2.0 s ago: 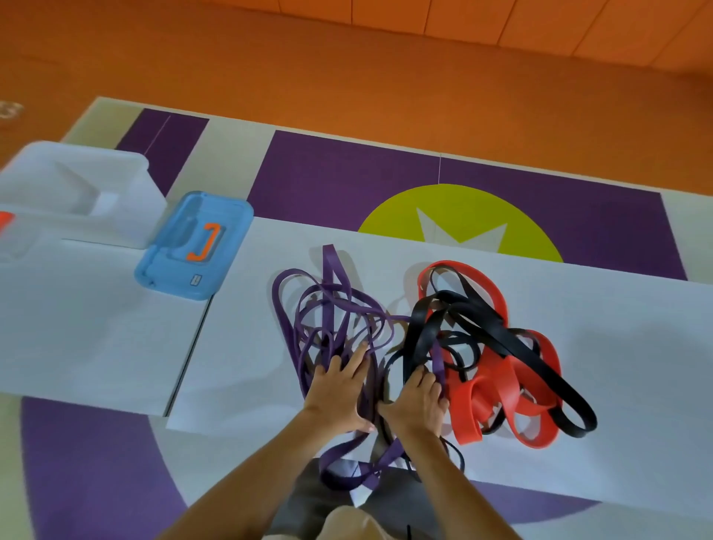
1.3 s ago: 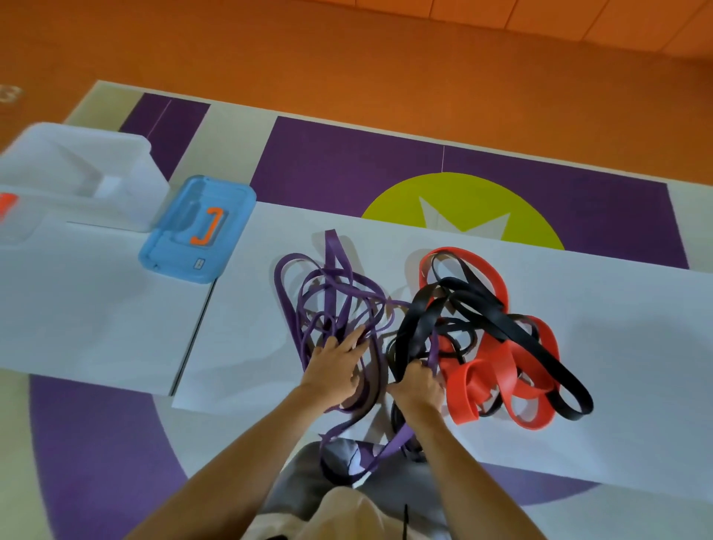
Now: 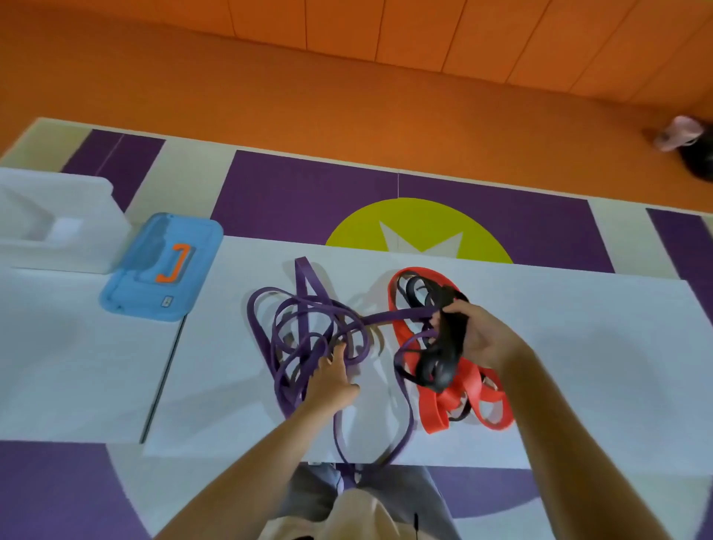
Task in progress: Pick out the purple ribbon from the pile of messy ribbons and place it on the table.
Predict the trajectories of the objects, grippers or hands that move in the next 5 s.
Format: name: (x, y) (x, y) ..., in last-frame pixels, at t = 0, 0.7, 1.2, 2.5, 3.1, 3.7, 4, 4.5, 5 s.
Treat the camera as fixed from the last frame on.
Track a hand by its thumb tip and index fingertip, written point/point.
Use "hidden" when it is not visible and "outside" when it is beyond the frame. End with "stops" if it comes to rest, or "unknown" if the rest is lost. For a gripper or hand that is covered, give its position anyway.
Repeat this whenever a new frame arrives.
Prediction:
purple ribbon bundle: (312, 340) (315, 339) (323, 340) (310, 328) (325, 329) (337, 323) (334, 330) (336, 345) (333, 347)
black ribbon bundle: (437, 340) (471, 355) (439, 338) (407, 316) (396, 315) (394, 329) (401, 323) (433, 326) (445, 325)
left hand: (354, 388)/(343, 341) (404, 363)/(400, 342) (405, 350)/(415, 365) (361, 356)/(360, 345) (428, 342)/(425, 351) (336, 309)/(342, 316) (323, 297)/(332, 302) (318, 279)/(319, 281) (316, 287)/(319, 292)
right hand: (442, 310)/(434, 316) (473, 348)/(465, 355) (426, 338)/(425, 338) (446, 349)/(456, 349) (431, 308)/(424, 314) (413, 374)/(404, 361) (417, 346)/(416, 341) (466, 353)/(466, 339) (495, 339)/(482, 337)

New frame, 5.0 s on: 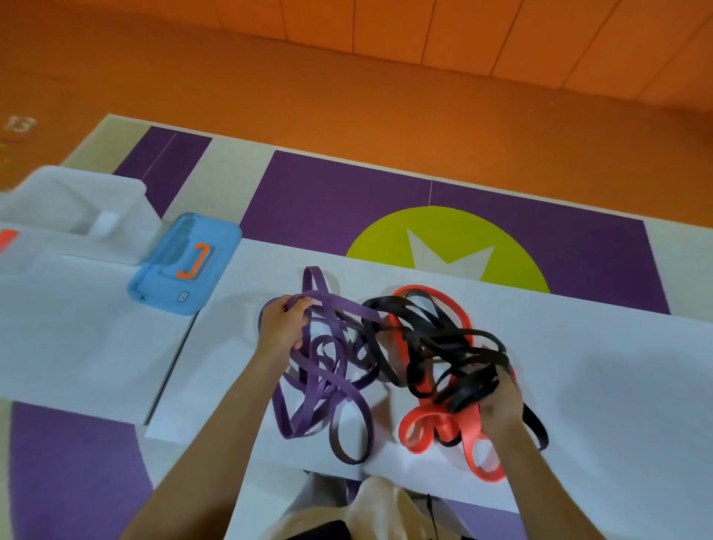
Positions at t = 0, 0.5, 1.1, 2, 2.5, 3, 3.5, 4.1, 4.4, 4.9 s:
purple ribbon bundle: (319, 362) (320, 363) (318, 361) (312, 350) (318, 364) (320, 366) (321, 363) (313, 364) (311, 365) (307, 370)
black ribbon bundle: (440, 351) (430, 349) (425, 345) (411, 351) (422, 345) (414, 344) (414, 339) (425, 341) (419, 338) (403, 337)
left hand: (308, 301)/(311, 307) (319, 299)/(323, 305) (330, 299)/(331, 305) (396, 343)/(392, 329) (364, 298)/(356, 303) (387, 320)/(383, 289) (403, 310)/(402, 293) (368, 281)/(358, 266) (363, 269)/(350, 256) (357, 301)/(351, 284)
right hand: (490, 372)/(477, 369) (464, 381)/(468, 356) (380, 352)/(394, 322) (407, 320)/(396, 325) (420, 401)/(425, 387) (419, 345)/(422, 357) (413, 340)/(417, 332) (487, 297)/(480, 307) (495, 298)/(485, 308) (448, 350)/(459, 373)

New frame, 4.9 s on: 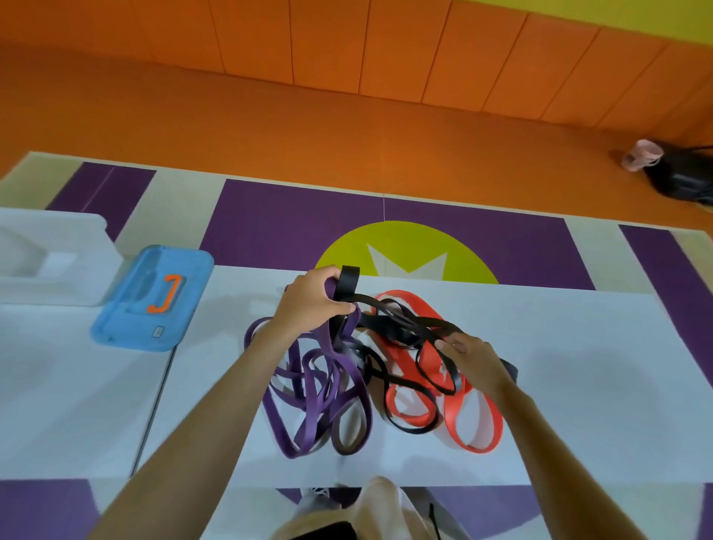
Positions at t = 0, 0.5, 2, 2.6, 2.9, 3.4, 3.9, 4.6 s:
purple ribbon bundle: (315, 379) (312, 378) (317, 386) (301, 389) (300, 389) (303, 382) (304, 379) (310, 379)
black ribbon bundle: (399, 334) (377, 336) (362, 347) (371, 345) (375, 351) stops
left hand: (355, 305)/(347, 290) (327, 326)/(327, 304) (307, 358)/(324, 338) (343, 321)/(350, 324) (351, 341)/(366, 345) (358, 309)/(365, 303) (349, 297)/(357, 302) (363, 324)/(363, 311)
right hand: (438, 342)/(451, 361) (388, 364)/(387, 352) (335, 367)/(334, 366) (356, 347)/(357, 338) (385, 320)/(369, 323) (371, 332)/(366, 327) (388, 336)/(383, 334) (413, 341)/(404, 340)

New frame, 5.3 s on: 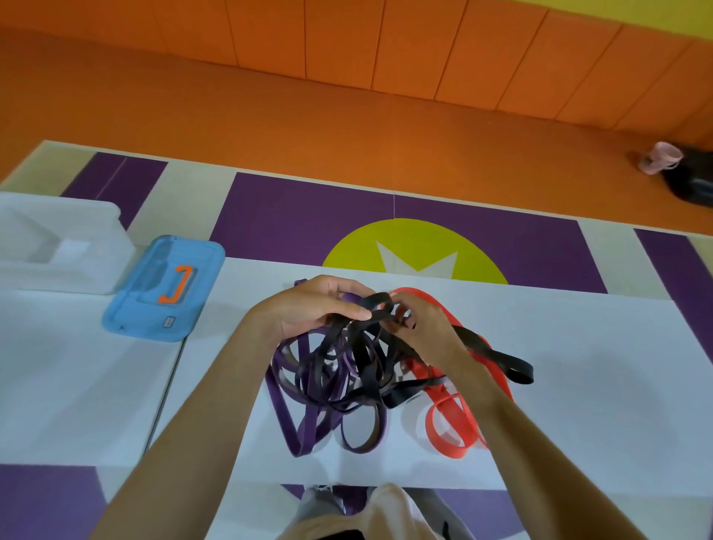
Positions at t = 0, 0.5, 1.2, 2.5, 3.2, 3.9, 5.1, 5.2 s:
purple ribbon bundle: (315, 379) (316, 371) (326, 359) (363, 371) (315, 362) (293, 369) (316, 355) (315, 357)
black ribbon bundle: (373, 354) (405, 335) (411, 355) (421, 354) (395, 344) (377, 345) (411, 349) (413, 348)
left hand: (364, 317)/(378, 305) (360, 267)/(365, 267) (347, 243)/(358, 234) (418, 272)/(427, 266) (324, 289)/(333, 285) (286, 344)/(298, 336) (294, 309)/(299, 291) (295, 312)/(300, 291)
right hand: (383, 323)/(383, 305) (461, 260)/(453, 236) (498, 375)/(487, 364) (395, 329)/(391, 323) (395, 325)/(390, 327) (314, 339)/(330, 328) (402, 366)/(411, 328) (370, 370)/(371, 336)

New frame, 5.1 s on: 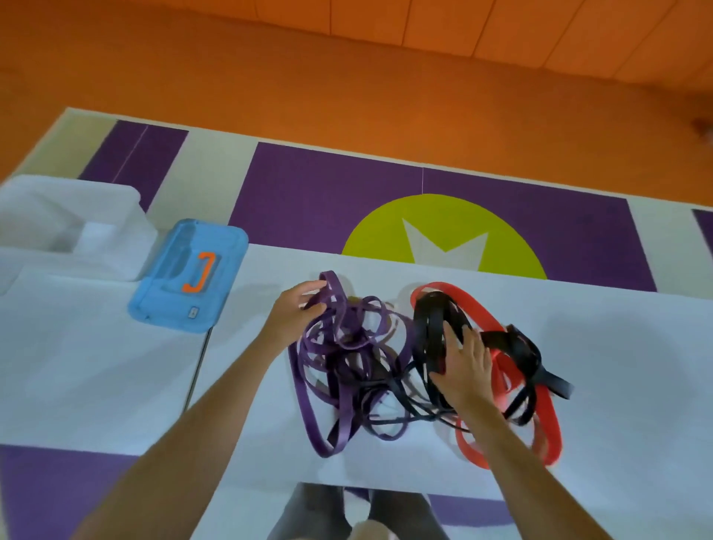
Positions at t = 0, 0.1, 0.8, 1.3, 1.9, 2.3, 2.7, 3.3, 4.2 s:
purple ribbon bundle: (343, 354) (341, 355) (356, 361) (338, 365) (309, 367) (287, 368) stops
black ribbon bundle: (446, 356) (448, 355) (460, 363) (460, 357) (461, 363) (463, 371) (481, 369) (518, 365) (469, 365)
red ribbon bundle: (507, 384) (507, 384) (507, 384) (507, 384) (507, 384) (491, 379) (484, 379) (527, 388) (500, 390)
left hand: (321, 310)/(327, 289) (322, 311)/(327, 288) (322, 337)/(312, 317) (282, 336)/(284, 325) (281, 357)/(254, 317) (416, 365)/(414, 344) (425, 383)/(427, 352) (524, 369)/(512, 353) (445, 327)/(427, 312)
right hand: (434, 372)/(446, 332) (400, 375)/(403, 339) (456, 395)/(449, 378) (412, 401)/(418, 363) (405, 401)/(411, 367) (507, 381)/(505, 374) (519, 381)/(542, 368) (566, 380)/(588, 383) (471, 412)/(472, 345)

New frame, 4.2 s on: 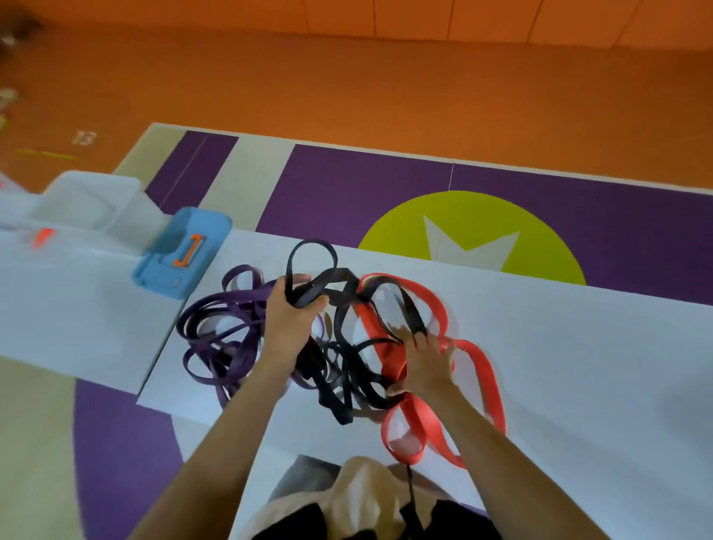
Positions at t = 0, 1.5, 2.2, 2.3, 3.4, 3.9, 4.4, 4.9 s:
black ribbon bundle: (340, 334) (382, 345) (391, 337) (390, 337) (335, 324) (363, 335) (377, 354) (359, 356)
red ribbon bundle: (429, 379) (468, 399) (468, 399) (468, 399) hidden (521, 412) (534, 420) (534, 420)
left hand: (326, 298)/(311, 283) (389, 360)/(389, 325) (411, 354)/(414, 329) (412, 355)/(416, 337) (329, 300)/(321, 292) (364, 316)/(357, 306) (385, 369)/(374, 335) (334, 382)/(336, 338)
right hand: (386, 393)/(405, 330) (465, 433)/(492, 361) (439, 418)/(475, 383) (439, 409)/(478, 381) unknown

